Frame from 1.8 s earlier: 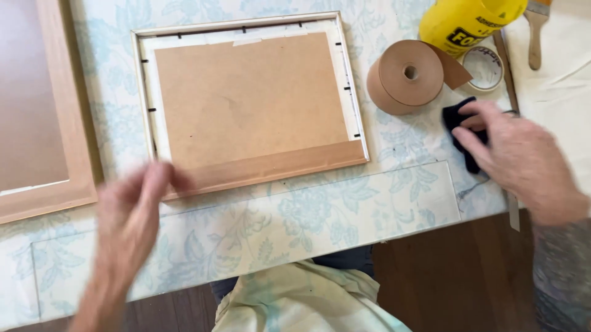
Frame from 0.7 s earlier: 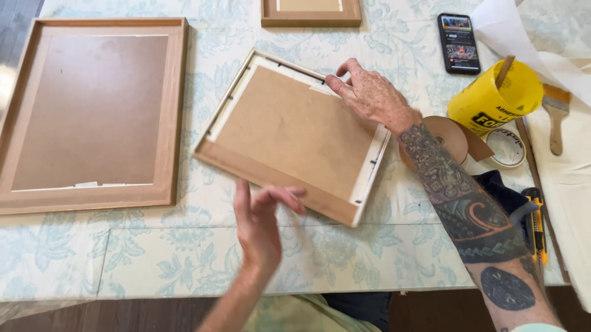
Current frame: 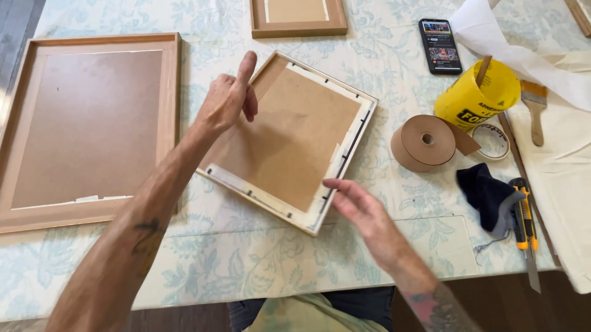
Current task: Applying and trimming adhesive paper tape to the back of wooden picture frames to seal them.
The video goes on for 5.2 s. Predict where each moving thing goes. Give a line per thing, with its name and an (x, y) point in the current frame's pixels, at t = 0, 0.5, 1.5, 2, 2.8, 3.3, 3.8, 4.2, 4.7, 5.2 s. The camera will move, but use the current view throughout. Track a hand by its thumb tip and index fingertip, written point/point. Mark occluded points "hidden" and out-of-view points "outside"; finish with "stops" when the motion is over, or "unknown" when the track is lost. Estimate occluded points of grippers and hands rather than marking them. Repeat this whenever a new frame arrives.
roll of brown paper tape: (424, 143) (424, 143) (424, 143) (424, 143) (424, 143) (424, 143) (435, 141) (440, 159) (430, 163) (429, 165)
left hand: (251, 55)/(256, 119) (257, 27)/(276, 82) (237, 130)/(221, 105) (224, 127)/(220, 106) (231, 117)/(225, 107) (422, 151)/(408, 122) (457, 145)/(432, 111) (451, 161)/(435, 123) (418, 121)/(425, 113) (360, 116)/(356, 115)
right hand: (340, 199)/(325, 184) (303, 217)/(297, 199) (280, 130)/(265, 111) (247, 116)/(229, 108) (366, 105)/(350, 105) (458, 163)/(465, 155) (435, 168)/(457, 147) (418, 179)/(463, 151) (429, 183)/(457, 157) (413, 187)/(439, 157)

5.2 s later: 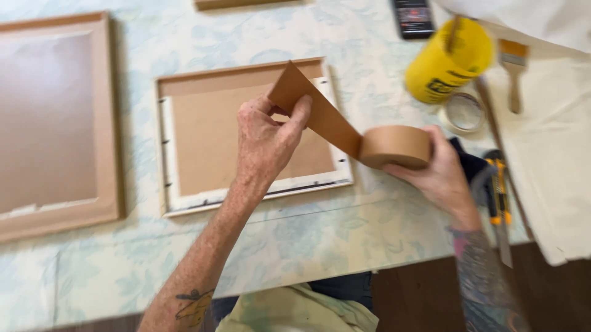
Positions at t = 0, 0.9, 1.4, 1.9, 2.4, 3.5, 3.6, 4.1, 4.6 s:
roll of brown paper tape: (395, 148) (330, 169) (357, 169) (219, 173) (320, 167) (397, 145) stops
left hand: (309, 100)/(305, 99) (188, 209)/(174, 206) (156, 219)/(166, 203) (158, 212)/(155, 208) (175, 219)/(173, 203) (187, 206)/(179, 208) (187, 205)/(179, 208) (189, 208)/(179, 210) (192, 210)/(181, 208)
right hand: (382, 170)/(409, 135) (361, 190)/(358, 145) (407, 147)/(402, 153) unknown

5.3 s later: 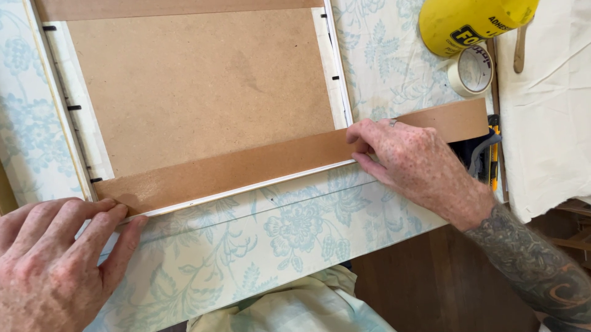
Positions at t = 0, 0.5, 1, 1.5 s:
left hand: (142, 206)/(121, 214) (142, 207)/(123, 211) (144, 209)/(124, 210) (130, 194)/(114, 222)
right hand: (355, 155)/(353, 139) (361, 161)/(358, 153) (357, 122)/(352, 109) (355, 152)/(355, 140)

